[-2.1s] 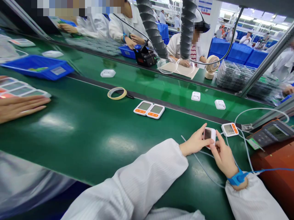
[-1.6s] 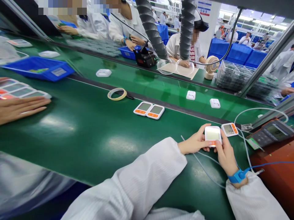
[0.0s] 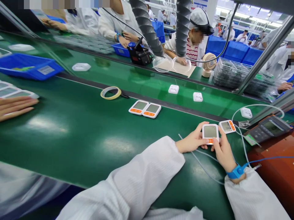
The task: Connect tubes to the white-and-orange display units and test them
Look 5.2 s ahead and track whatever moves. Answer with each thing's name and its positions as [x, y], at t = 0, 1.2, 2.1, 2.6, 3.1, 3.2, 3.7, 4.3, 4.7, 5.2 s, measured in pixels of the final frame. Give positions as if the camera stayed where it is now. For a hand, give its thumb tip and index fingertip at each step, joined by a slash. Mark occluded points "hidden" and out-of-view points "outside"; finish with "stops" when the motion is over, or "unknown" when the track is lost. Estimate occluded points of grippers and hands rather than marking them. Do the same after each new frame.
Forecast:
white-and-orange display unit: [210, 134] [210, 134] [209, 127] stops
white-and-orange display unit: [152, 110] [152, 110] [152, 110] [170, 121] [188, 131] [194, 140] stops
translucent air tube: [208, 155] [208, 155] [208, 155] [204, 137] [216, 140] [222, 143] [228, 144] [232, 141] [234, 141] [229, 141]
left hand: [212, 141]/[209, 124] [212, 142]/[209, 124] [197, 123]/[196, 117] unknown
right hand: [213, 138]/[216, 127] [213, 139]/[216, 127] [198, 149]/[198, 142] [203, 144]/[196, 135] [202, 137]/[204, 138] [208, 137]/[205, 135] [209, 139]/[208, 141] [216, 141]/[210, 139] [218, 140]/[214, 142] [213, 143]/[207, 139]

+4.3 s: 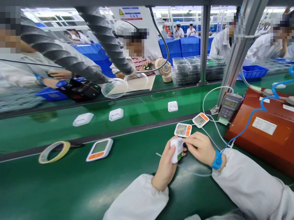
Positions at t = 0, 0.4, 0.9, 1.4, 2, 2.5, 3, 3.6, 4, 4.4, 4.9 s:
white-and-orange display unit: [177, 150] [176, 149] [176, 149] [178, 150] [179, 150] [178, 151] [179, 151] [178, 152] [173, 146] [181, 143] [180, 142]
translucent air tube: [185, 142] [185, 142] [184, 143] [184, 146] [184, 148] [183, 149] [184, 148] [183, 148] [180, 151] [198, 130] [200, 130]
left hand: [175, 144]/[178, 137] [174, 143]/[177, 137] [173, 143]/[177, 137] [175, 145]/[178, 137] [176, 147]/[179, 137] [177, 148]/[179, 139] [176, 147]/[179, 137] [176, 149]/[178, 138] [173, 145]/[170, 133] [181, 148]/[177, 132] [182, 148]/[176, 132]
right hand: [188, 142]/[182, 143] [188, 141]/[187, 143] [187, 145]/[180, 144] [183, 145]/[182, 148] [182, 148]/[183, 152] [184, 150]/[184, 154] [184, 149]/[185, 153] [182, 151]/[182, 152] [182, 156]/[179, 149] [186, 146]/[184, 130] [185, 145]/[182, 130]

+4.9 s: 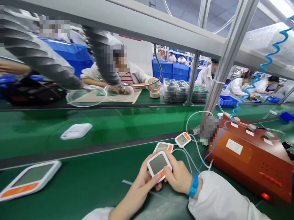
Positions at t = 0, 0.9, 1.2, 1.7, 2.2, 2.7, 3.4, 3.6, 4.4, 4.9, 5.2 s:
white-and-orange display unit: [159, 166] [163, 166] [162, 166] [161, 166] [161, 166] [161, 166] [175, 148] [179, 156] [179, 162] stops
white-and-orange display unit: [30, 180] [30, 180] [30, 180] [30, 180] [30, 180] [30, 180] [30, 180] [30, 180] [43, 173] [121, 167] [155, 177]
translucent air tube: [183, 151] [184, 151] [183, 151] [183, 151] [183, 151] [182, 151] [193, 141] [192, 144] [193, 147] stops
translucent air tube: [154, 194] [154, 194] [154, 194] [154, 194] [154, 194] [154, 194] [154, 194] [154, 194] [154, 194] [149, 171] [166, 169]
left hand: [162, 172]/[156, 154] [162, 173]/[155, 155] [162, 172]/[155, 156] [162, 172]/[156, 155] [161, 173]/[155, 156] [162, 174]/[156, 155] [162, 174]/[162, 156] [162, 173]/[166, 165] [74, 163]/[53, 166] [126, 164]/[121, 153] [154, 171]/[159, 160]
right hand: [165, 170]/[164, 151] [164, 170]/[163, 151] [165, 170]/[163, 152] [164, 170]/[162, 152] [163, 170]/[163, 152] [165, 170]/[163, 152] [180, 153]/[177, 143] [181, 158]/[182, 154] outside/[138, 210] [163, 185]/[148, 175] [165, 172]/[161, 171]

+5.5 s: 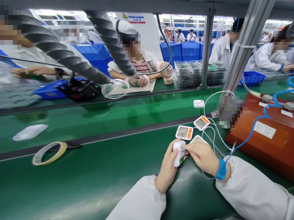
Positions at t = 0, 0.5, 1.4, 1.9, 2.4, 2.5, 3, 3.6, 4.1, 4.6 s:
white-and-orange display unit: [179, 153] [179, 154] [182, 155] [182, 156] [182, 155] [182, 155] [182, 156] [181, 149] [184, 147] [184, 146]
translucent air tube: [185, 147] [186, 151] [186, 154] [186, 154] [186, 154] [186, 154] [186, 155] [207, 182] stops
left hand: [177, 147]/[180, 139] [178, 149]/[181, 141] [181, 150]/[184, 141] [181, 152]/[185, 143] [180, 150]/[184, 141] [180, 150]/[184, 141] [179, 151]/[184, 143] [180, 148]/[180, 139] [187, 154]/[182, 136] [188, 154]/[182, 137]
right hand: [190, 150]/[181, 149] [187, 152]/[184, 153] [187, 153]/[186, 157] [188, 155]/[187, 159] [188, 154]/[187, 158] [188, 154]/[187, 158] [187, 155]/[187, 159] [185, 159]/[184, 138] [192, 149]/[188, 134] [191, 150]/[188, 134]

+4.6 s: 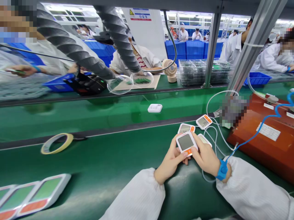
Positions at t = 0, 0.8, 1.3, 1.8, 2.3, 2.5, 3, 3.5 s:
white-and-orange display unit: [187, 144] [187, 144] [187, 144] [187, 144] [186, 145] [181, 154] [181, 154] [177, 150]
translucent air tube: [207, 179] [207, 180] [207, 180] [207, 180] [207, 180] [204, 179] [194, 184] [194, 187]
left hand: [189, 152]/[184, 134] [189, 152]/[184, 134] [190, 151]/[184, 133] [190, 152]/[184, 134] [181, 152]/[183, 134] [167, 142]/[190, 152] [165, 132]/[175, 140] [164, 133]/[169, 138]
right hand: [193, 148]/[190, 132] [193, 147]/[189, 132] [193, 147]/[189, 132] [193, 147]/[188, 132] [192, 148]/[190, 132] [190, 150]/[179, 141] [185, 158]/[183, 141] [186, 159]/[180, 149]

